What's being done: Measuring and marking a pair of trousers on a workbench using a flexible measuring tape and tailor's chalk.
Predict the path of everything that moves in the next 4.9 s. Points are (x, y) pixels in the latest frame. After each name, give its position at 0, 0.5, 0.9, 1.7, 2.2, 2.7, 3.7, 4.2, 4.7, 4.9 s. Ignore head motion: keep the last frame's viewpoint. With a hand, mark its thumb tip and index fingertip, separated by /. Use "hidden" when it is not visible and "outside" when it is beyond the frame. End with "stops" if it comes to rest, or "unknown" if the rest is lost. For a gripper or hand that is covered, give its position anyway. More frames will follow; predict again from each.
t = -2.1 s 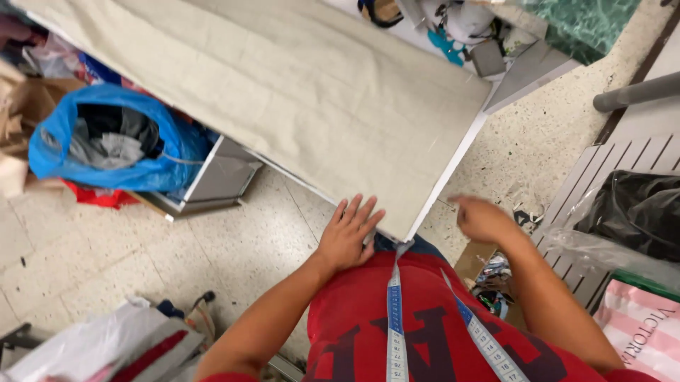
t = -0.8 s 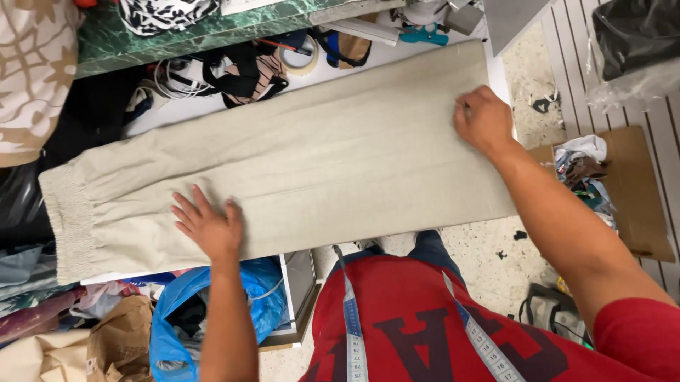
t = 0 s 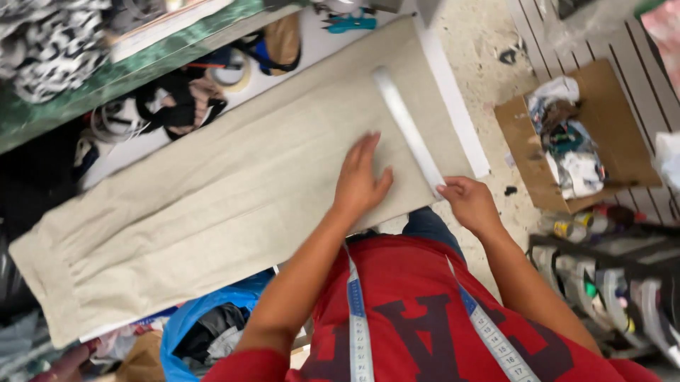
silver metal ruler: (409, 132) (406, 118) (406, 117) (418, 132) (416, 127) stops
left hand: (386, 170)/(375, 135) (418, 122)/(409, 91) (432, 130)/(415, 99) (458, 178)/(430, 135) (453, 169)/(428, 130) (447, 166)/(425, 130) stops
right hand: (440, 188)/(444, 182) (441, 184)/(447, 160) (459, 186)/(468, 165) (474, 179)/(472, 168) stops

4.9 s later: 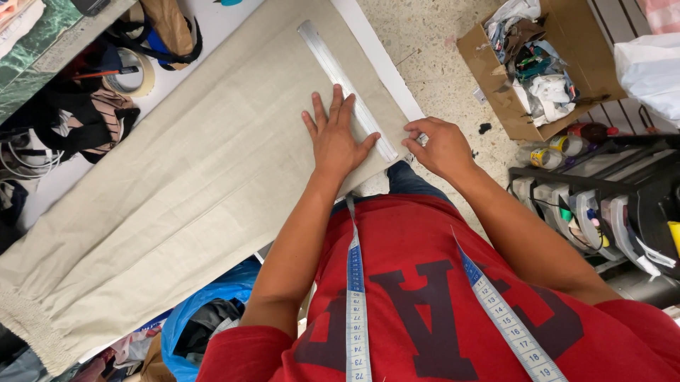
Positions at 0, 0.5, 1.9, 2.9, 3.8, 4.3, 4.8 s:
silver metal ruler: (347, 91) (346, 91) (325, 61) (322, 67) (329, 75) (330, 77) (333, 79)
white tailor's chalk: (422, 139) (395, 137) (395, 138) (394, 138) (394, 138) (394, 136) (400, 135)
left hand: (378, 136)/(352, 97) (378, 136)/(350, 97) (328, 67)/(306, 31) (321, 69)/(300, 33) (337, 87)/(310, 47) (339, 90)/(312, 48) (353, 111)/(311, 47)
right hand: (410, 138)/(407, 130) (395, 140)/(395, 114) (392, 141)/(391, 122) (392, 141)/(391, 123) (391, 140)/(390, 122) (391, 139)/(391, 121) (398, 135)/(398, 116)

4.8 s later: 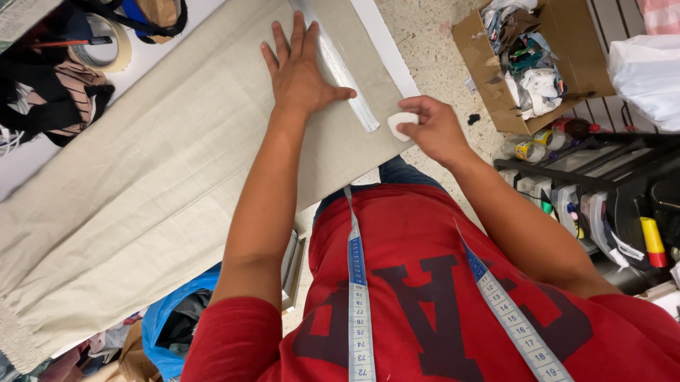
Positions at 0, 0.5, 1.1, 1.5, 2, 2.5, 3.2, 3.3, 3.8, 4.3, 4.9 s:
silver metal ruler: (334, 62) (336, 63) (338, 62) (340, 64) (339, 63) (336, 67) (338, 66) (337, 63) (352, 92) (351, 79) (352, 80)
white tailor's chalk: (402, 125) (418, 114) (388, 88) (365, 71) (362, 63) (366, 71) (372, 81) (373, 83) (388, 73) (389, 48) (388, 77)
left hand: (354, 97)/(310, 24) (359, 97)/(310, 23) (361, 94)/(310, 21) (364, 93)/(311, 21) (364, 94)/(310, 19) (362, 94)/(309, 22) (359, 92)/(309, 24) (360, 91)/(309, 24) (376, 134)/(336, 69) (375, 112)/(335, 56) (369, 107)/(335, 56)
right hand: (399, 125)/(400, 105) (414, 111)/(414, 97) (389, 89)/(389, 80) (370, 70)/(368, 57) (365, 64)/(362, 51) (346, 37)/(350, 32) (369, 66)/(361, 57) (375, 81)/(368, 69) (391, 72)/(390, 56) (391, 48)/(390, 30) (392, 77)/(389, 61)

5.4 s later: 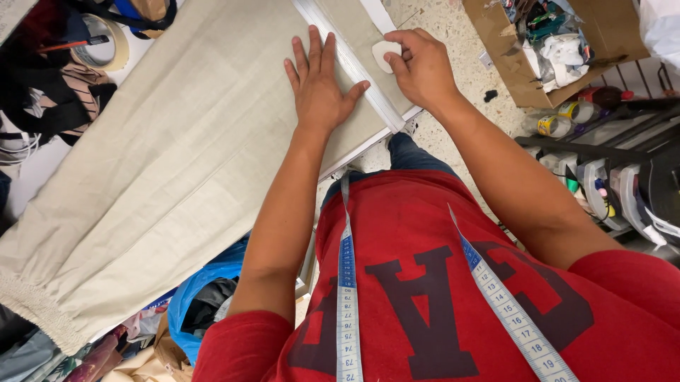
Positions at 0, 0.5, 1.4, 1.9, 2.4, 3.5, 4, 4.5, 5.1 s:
beige trousers: (209, 155) (209, 155) (209, 155) (209, 155) (209, 155) (209, 155) (209, 155) (219, 145) (216, 150)
left hand: (365, 83)/(329, 35) (366, 81)/(328, 34) (370, 91)/(329, 32) (378, 100)/(328, 33) (386, 97)/(329, 32) (381, 97)/(334, 36) (369, 94)/(322, 41) (195, 137)/(158, 125) (226, 123)/(183, 112)
right hand: (390, 56)/(386, 38) (390, 56)/(387, 38) (388, 55)/(384, 37) (356, 37)/(353, 27) (356, 36)/(354, 26) (406, 116)/(415, 114) (402, 132)/(416, 116) (376, 56)/(358, 43) (385, 70)/(378, 53)

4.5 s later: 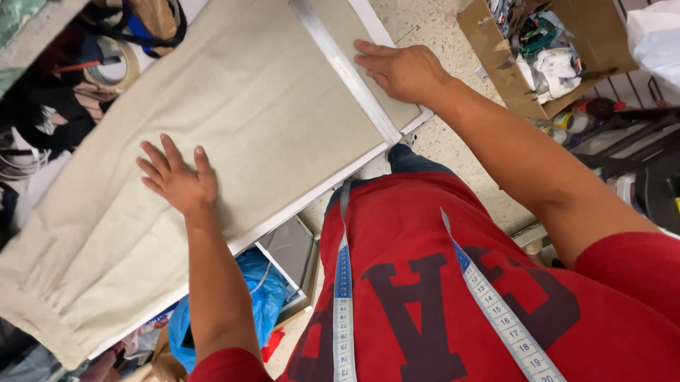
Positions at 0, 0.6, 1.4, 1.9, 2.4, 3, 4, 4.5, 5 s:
silver metal ruler: (345, 71) (345, 71) (345, 73) (346, 71) (344, 73) (345, 73) (353, 79) (353, 85) (315, 60)
beige trousers: (221, 157) (218, 162) (209, 170) stops
left hand: (198, 150)/(162, 138) (229, 135)/(187, 125) (375, 108)/(343, 70) (379, 109)/(347, 68) (378, 110)/(342, 70) (380, 112)/(343, 69) (385, 123)/(341, 67) (388, 134)/(348, 86) (341, 116)/(323, 84)
right hand: (375, 71)/(357, 59) (384, 84)/(377, 69) (394, 149)/(394, 134) (394, 150)/(397, 133) (393, 149)/(397, 134) (406, 129)/(401, 113) (411, 142)/(409, 131) (400, 149)/(403, 165) (363, 129)/(373, 129)

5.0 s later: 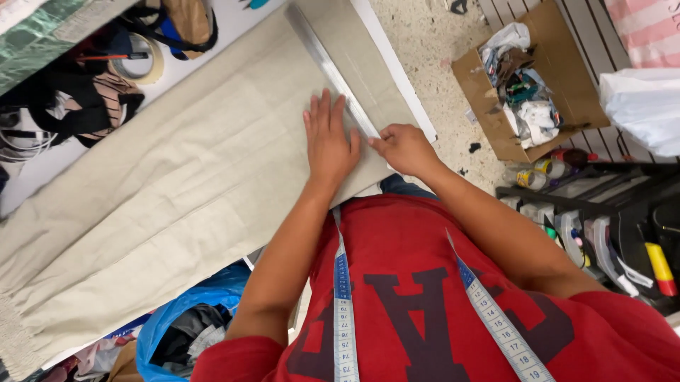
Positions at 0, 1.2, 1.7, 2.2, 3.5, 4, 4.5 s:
silver metal ruler: (334, 75) (349, 66) (351, 66) (352, 69) (347, 66) (350, 72) (357, 82)
left hand: (353, 129)/(339, 98) (346, 61)/(330, 30) (349, 63)/(328, 31) (353, 69)/(329, 30) (366, 87)/(324, 31) (366, 89)/(325, 35) (368, 91)/(343, 84)
right hand: (374, 142)/(382, 144) (381, 132)/(378, 122) (383, 131)/(381, 121) (384, 131)/(381, 121) (374, 74)/(371, 54) unknown

